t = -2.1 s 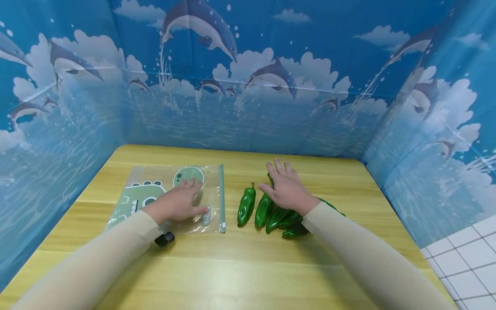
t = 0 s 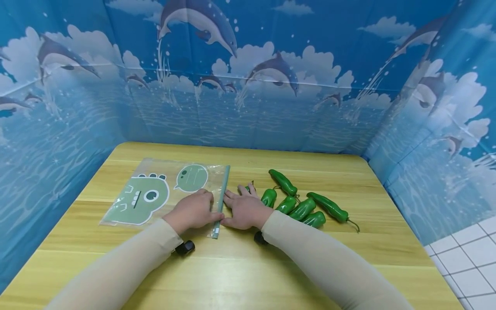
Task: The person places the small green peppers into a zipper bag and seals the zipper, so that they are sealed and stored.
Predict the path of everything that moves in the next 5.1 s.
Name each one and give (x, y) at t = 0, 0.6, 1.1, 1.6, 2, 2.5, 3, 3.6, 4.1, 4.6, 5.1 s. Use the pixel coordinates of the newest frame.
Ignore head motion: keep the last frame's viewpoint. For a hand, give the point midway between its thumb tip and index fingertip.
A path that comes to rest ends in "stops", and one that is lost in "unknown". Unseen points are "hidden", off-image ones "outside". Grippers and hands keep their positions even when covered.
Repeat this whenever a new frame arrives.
left hand: (225, 211) (221, 212) (215, 207) (214, 198) (212, 198) (214, 201) (218, 204) (214, 199) stops

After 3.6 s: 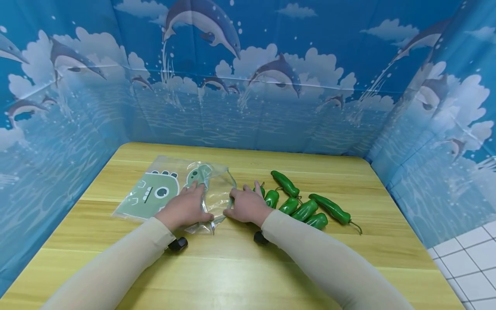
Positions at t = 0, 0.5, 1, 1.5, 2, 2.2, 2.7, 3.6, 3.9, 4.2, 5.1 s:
small green pepper: (285, 183) (285, 183) (285, 183) (285, 183) (284, 182) (283, 181) (280, 169) (244, 180) (234, 187) (229, 193) (227, 196)
right hand: (234, 204) (234, 202) (240, 195) (287, 177) (293, 184) (293, 183) (292, 172) (257, 182) (247, 189) (242, 194) (241, 196)

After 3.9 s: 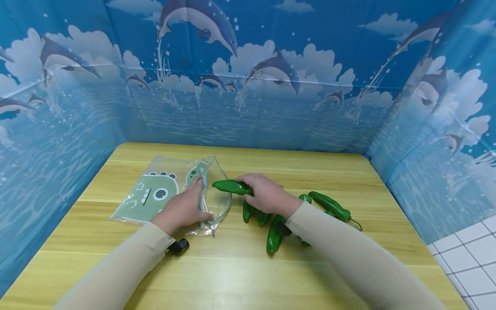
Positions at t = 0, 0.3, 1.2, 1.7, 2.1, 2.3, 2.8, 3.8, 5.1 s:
small green pepper: (233, 187) (228, 192) (226, 195) (222, 196) (220, 198) (220, 199) (217, 198) (214, 201) (214, 201)
left hand: (216, 197) (218, 197) (220, 196) (221, 195) (223, 195) (223, 195) (222, 194) (220, 190) (219, 187)
right hand: (246, 189) (241, 193) (240, 195) (237, 197) stops

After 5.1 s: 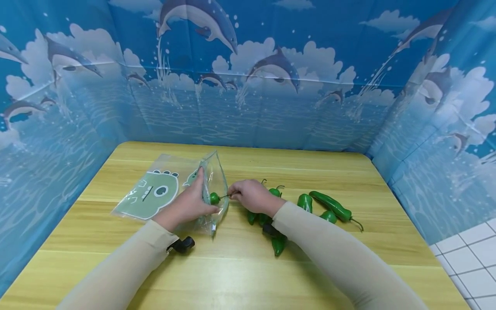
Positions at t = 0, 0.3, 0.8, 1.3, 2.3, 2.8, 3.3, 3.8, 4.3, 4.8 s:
small green pepper: (279, 239) (279, 239) (279, 239) (279, 239) (279, 239) (279, 239) (279, 239) (279, 239) (279, 239) (276, 225)
right hand: (237, 197) (234, 199) (237, 194) (242, 190) (238, 196) (237, 197) (236, 195) (248, 186) (274, 191) (287, 217)

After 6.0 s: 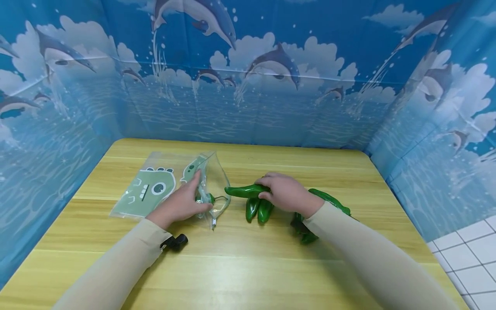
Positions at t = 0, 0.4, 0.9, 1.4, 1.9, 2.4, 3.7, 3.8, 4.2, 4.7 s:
small green pepper: (247, 191) (234, 191) (224, 193) (217, 196) (217, 196) stops
right hand: (264, 191) (251, 190) (240, 192) (236, 192) (235, 192) (233, 193) (224, 193) (223, 193) (227, 190) (238, 192)

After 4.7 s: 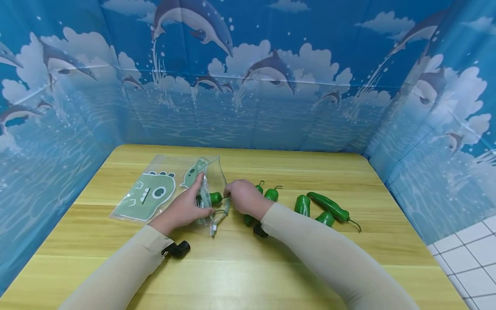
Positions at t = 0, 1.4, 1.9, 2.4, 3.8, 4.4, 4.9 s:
small green pepper: (212, 199) (197, 196) (194, 195) (193, 194) (193, 194) (193, 194) hidden
small green pepper: (270, 195) (270, 195) (270, 195) (270, 195) (270, 195) (265, 210) (266, 209)
left hand: (216, 189) (212, 183) (207, 181) (207, 180) (208, 180) (203, 178) (199, 176)
right hand: (236, 195) (222, 195) (225, 198) (230, 198) (233, 186) (272, 202) (280, 207)

